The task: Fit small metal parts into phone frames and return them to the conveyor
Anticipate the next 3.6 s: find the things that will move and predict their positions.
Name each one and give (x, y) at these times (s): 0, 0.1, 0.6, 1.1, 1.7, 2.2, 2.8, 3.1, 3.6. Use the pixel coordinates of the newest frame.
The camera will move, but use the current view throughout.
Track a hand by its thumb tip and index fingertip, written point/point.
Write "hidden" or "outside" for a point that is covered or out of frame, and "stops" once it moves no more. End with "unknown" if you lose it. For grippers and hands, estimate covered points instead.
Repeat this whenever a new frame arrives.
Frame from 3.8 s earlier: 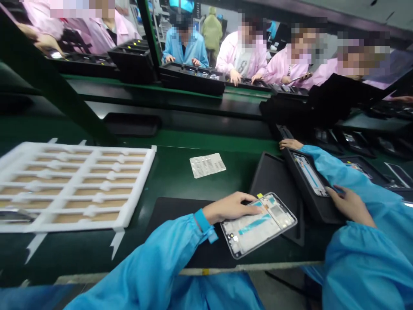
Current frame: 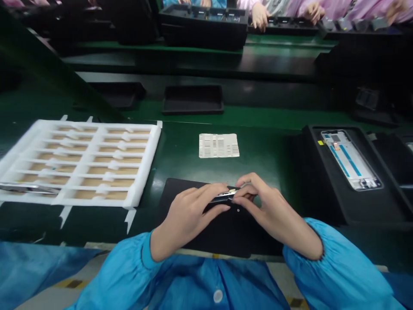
phone frame with blue strips: (223, 195) (225, 199) (227, 200) (226, 196) (210, 183) (212, 187) (200, 204) stops
left hand: (226, 205)/(228, 191) (223, 206)/(226, 205) (224, 202)/(225, 201) (216, 196)/(226, 193) (217, 172)/(221, 169) (211, 179)/(219, 177) (198, 207)/(201, 201) (197, 207)/(201, 203) (195, 207)/(200, 205)
right hand: (237, 199)/(236, 190) (235, 204)/(234, 200) (242, 201)/(238, 202) (241, 186)/(236, 182) (229, 146)/(229, 148) (233, 149)/(240, 148) (210, 201)/(206, 200) (211, 206)/(208, 206) (215, 212)/(203, 201)

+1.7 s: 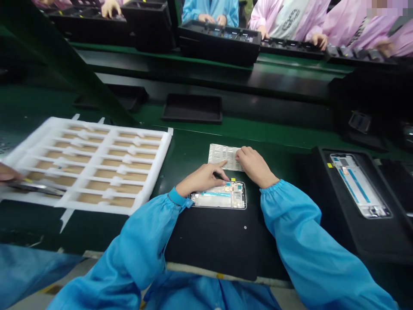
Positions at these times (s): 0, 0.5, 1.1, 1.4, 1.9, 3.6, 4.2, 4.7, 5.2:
phone frame with blue strips: (218, 195) (222, 201) (211, 220) (212, 220) (212, 221) (94, 199) stops
phone frame with blue strips: (359, 185) (359, 185) (359, 185) (359, 185) (359, 185) (354, 181) (265, 212) (231, 203) (225, 202)
shallow black tray: (367, 201) (367, 201) (367, 201) (367, 201) (367, 201) (367, 201) (367, 201) (317, 135) (229, 122)
left hand: (226, 185)/(229, 183) (222, 193)/(230, 191) (210, 223)/(213, 217) (209, 223)/(213, 219) (207, 223)/(211, 221) (203, 238)/(217, 222) (263, 204)/(260, 193) (242, 193)/(238, 191) (235, 193)/(229, 192)
right hand: (238, 159)/(239, 162) (248, 166)/(254, 166) (224, 218)/(219, 217) (224, 223)/(220, 223) (227, 230)/(217, 218) (347, 191)/(372, 184) (306, 221)/(314, 197) (298, 158)/(298, 153) (243, 152)/(240, 152)

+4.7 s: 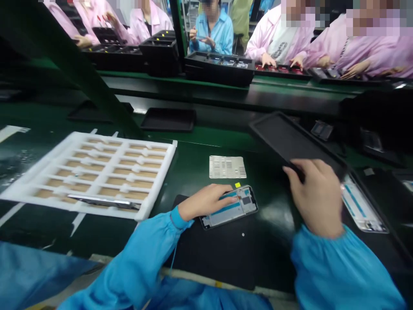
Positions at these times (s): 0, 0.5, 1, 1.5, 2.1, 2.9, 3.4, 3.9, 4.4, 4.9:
phone frame with blue strips: (228, 208) (223, 207) (221, 210) (221, 212) (222, 221) (229, 221) (230, 223) (224, 220) (218, 226) (217, 207)
shallow black tray: (297, 146) (224, 135) stops
left hand: (239, 199)/(235, 197) (232, 200)/(228, 199) (232, 200)/(228, 201) (232, 203)/(227, 201) (227, 226)/(231, 213) (224, 224)/(226, 224) (226, 226)/(227, 222) (216, 226)/(228, 222) (222, 230)/(232, 226) (224, 196)/(229, 195)
right hand: (286, 166)/(287, 161) (241, 161)/(238, 162) (238, 169)/(241, 171) (251, 157)/(251, 162) (236, 224)/(233, 214) (243, 222)/(240, 222) (248, 225)/(229, 225) (249, 205)/(242, 200) (237, 169)/(236, 172) (236, 174)/(232, 176)

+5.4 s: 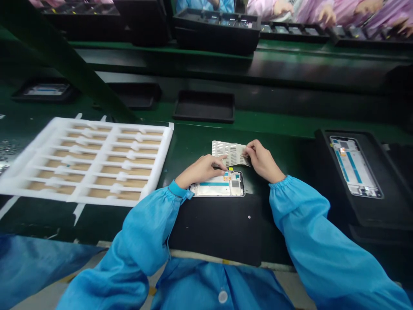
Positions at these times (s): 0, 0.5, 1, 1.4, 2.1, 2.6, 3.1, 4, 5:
phone frame with blue strips: (217, 184) (222, 194) (223, 208) (219, 206) (202, 216) (192, 216) (198, 214) (211, 210) (226, 224)
small silver metal strip: hidden (258, 161) (256, 209) (252, 207) (225, 198) (225, 198) (225, 198) (227, 195) hidden
left hand: (225, 174)/(230, 172) (221, 188)/(231, 185) (225, 204)/(232, 198) (227, 201)/(232, 186) (215, 211)/(219, 209) (212, 211)/(219, 208) (212, 212)/(218, 208) (199, 232)/(216, 218) (211, 229)/(219, 227)
right hand: (248, 149)/(247, 152) (257, 162)/(260, 157) (254, 206)/(255, 209) (254, 208)/(250, 209) (230, 212)/(223, 212) (230, 215)/(223, 217) (237, 223)/(221, 211) (231, 192)/(229, 195) (240, 225)/(240, 219)

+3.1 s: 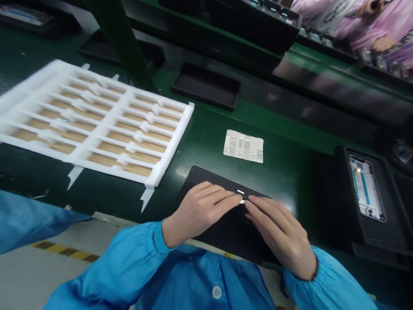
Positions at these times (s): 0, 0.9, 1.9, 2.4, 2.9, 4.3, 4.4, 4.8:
phone frame with blue strips: (240, 202) (245, 201) (267, 218) (269, 219) (266, 220) (48, 75) (56, 78) (42, 78)
left hand: (233, 203)/(241, 200) (222, 220)/(236, 210) (229, 219)/(241, 219) (238, 219)/(245, 217) (236, 219)/(246, 214) (156, 200)/(151, 183) (156, 201)/(153, 184) (156, 201)/(155, 184)
right hand: (254, 218)/(245, 203) (245, 187)/(243, 190) (263, 221)/(265, 215) (266, 220)/(259, 222) (267, 221)/(249, 214) (99, 85)/(103, 88) (93, 87)/(101, 89) (99, 94)/(97, 79)

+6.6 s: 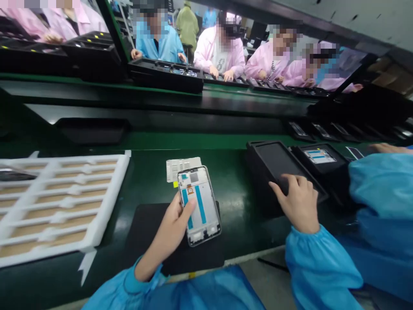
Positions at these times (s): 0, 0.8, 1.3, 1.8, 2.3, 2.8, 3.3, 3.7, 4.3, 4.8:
phone frame with blue strips: (199, 205) (177, 202) (179, 202) (180, 202) (180, 206) (189, 203) (191, 201) (189, 201) (177, 198) (177, 206)
shallow black tray: (286, 171) (161, 131) stops
left hand: (197, 197)/(196, 189) (187, 195)/(188, 197) (187, 196)/(187, 199) (187, 195)/(186, 199) (188, 211)/(191, 201) (189, 211)/(193, 208) (189, 207)/(192, 207) (189, 206)/(192, 206) (186, 187)/(190, 186) (185, 193)/(188, 189)
right hand: (273, 183)/(280, 177) (186, 144)/(184, 145) (195, 168)/(198, 171) (201, 157)/(204, 160) (198, 203)/(194, 206) (201, 207)/(201, 207) (205, 203)/(201, 206) (207, 203)/(195, 205) (193, 167)/(191, 170) (193, 172)/(193, 175)

